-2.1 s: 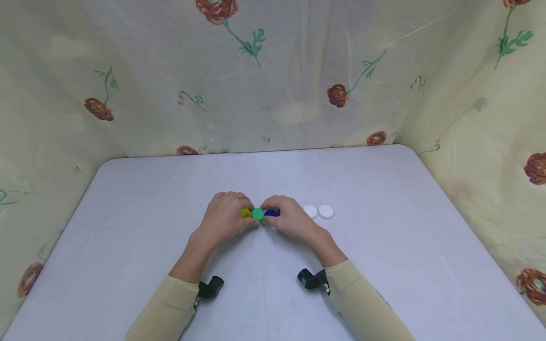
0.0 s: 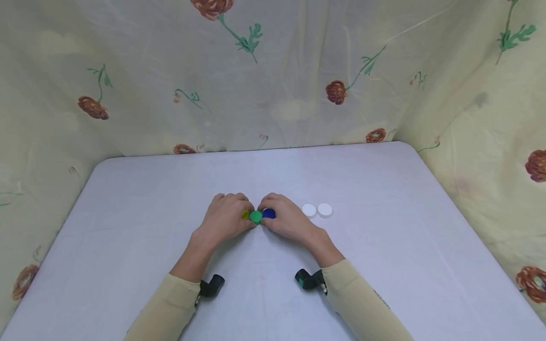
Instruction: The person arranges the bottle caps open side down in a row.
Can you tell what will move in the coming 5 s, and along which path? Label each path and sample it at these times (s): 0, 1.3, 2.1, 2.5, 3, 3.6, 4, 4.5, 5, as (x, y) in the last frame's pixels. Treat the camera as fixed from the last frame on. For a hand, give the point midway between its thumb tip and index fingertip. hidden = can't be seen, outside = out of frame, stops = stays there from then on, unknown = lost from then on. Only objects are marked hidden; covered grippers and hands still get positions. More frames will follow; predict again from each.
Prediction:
left hand: (262, 214) (255, 211) (246, 212) stops

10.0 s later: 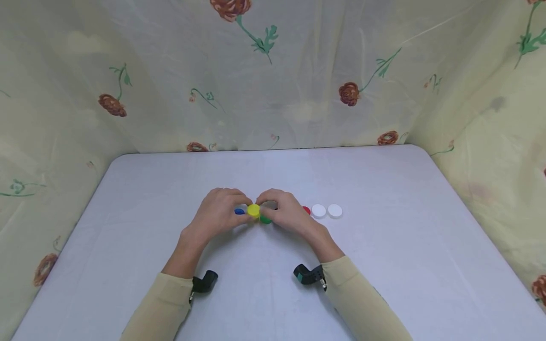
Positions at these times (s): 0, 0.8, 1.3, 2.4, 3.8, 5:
left hand: (260, 210) (259, 212) (258, 213) (253, 212) (244, 214) (245, 214)
right hand: (265, 205) (264, 209) (264, 212) (262, 210) (249, 212) (249, 211)

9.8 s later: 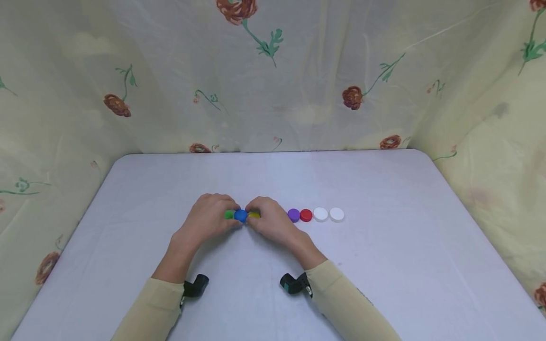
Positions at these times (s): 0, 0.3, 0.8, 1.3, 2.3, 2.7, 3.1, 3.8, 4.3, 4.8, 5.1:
left hand: (248, 214) (248, 216) (249, 216) (250, 217) (248, 215) (240, 213) (234, 213) stops
right hand: (255, 212) (254, 212) (252, 213) (252, 213) (252, 210) (246, 211) (243, 212) (239, 213) stops

